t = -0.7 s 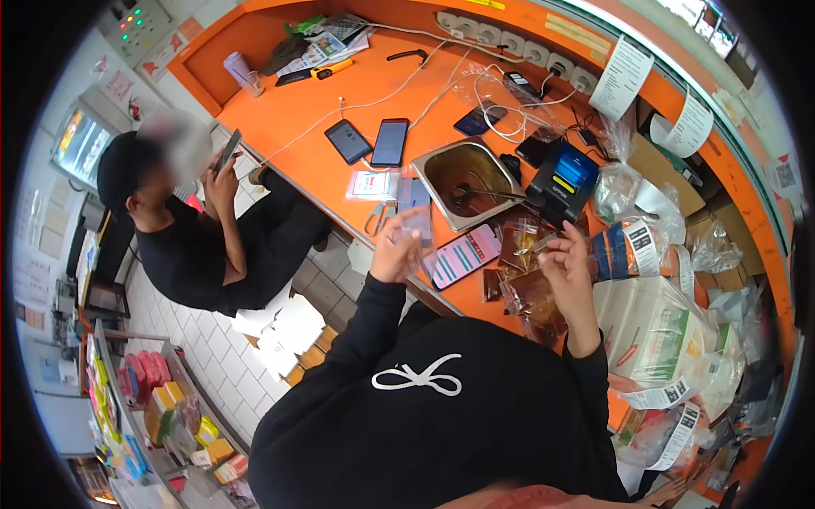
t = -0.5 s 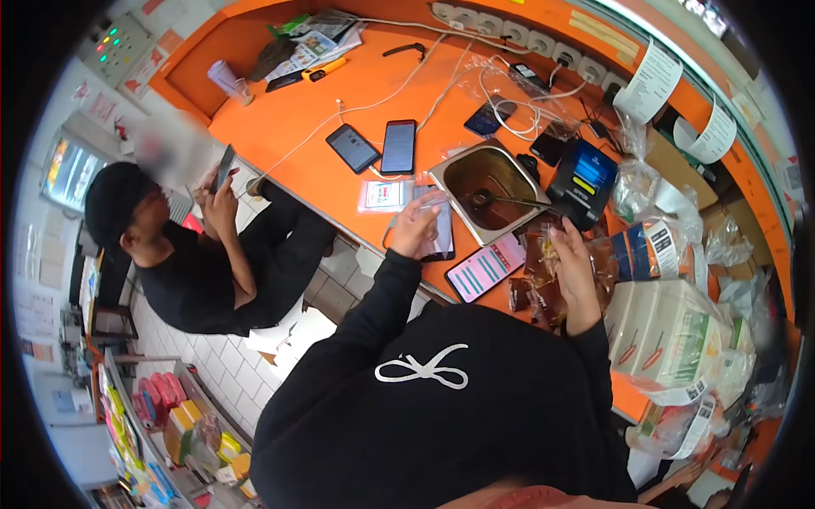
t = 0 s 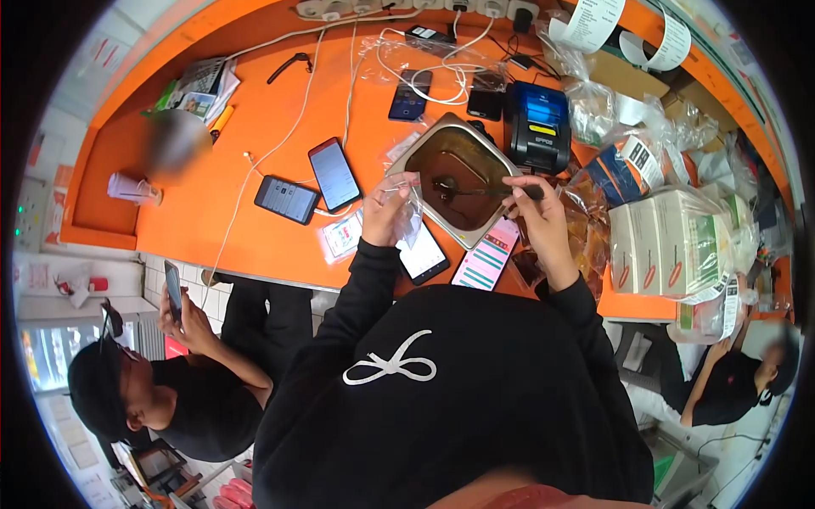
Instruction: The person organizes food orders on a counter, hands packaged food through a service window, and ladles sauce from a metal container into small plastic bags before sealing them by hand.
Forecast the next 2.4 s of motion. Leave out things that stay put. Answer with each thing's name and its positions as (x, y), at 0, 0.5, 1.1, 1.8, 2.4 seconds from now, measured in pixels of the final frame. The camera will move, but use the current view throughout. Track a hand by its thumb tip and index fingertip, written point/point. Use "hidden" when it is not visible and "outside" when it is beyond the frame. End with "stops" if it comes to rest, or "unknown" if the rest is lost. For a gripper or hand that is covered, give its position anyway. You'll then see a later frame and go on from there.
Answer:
metal ladle with black handle: (481, 191) (461, 189) (457, 204) (473, 198) (477, 220)
left hand: (406, 191)/(411, 176) (410, 199)/(413, 175) (406, 194)/(411, 171) (408, 196)/(411, 173) (414, 207)/(414, 180)
right hand: (520, 188)/(513, 186) (498, 214)/(487, 203) (498, 231)/(487, 220) (511, 233)/(500, 225) (520, 221)/(509, 220)

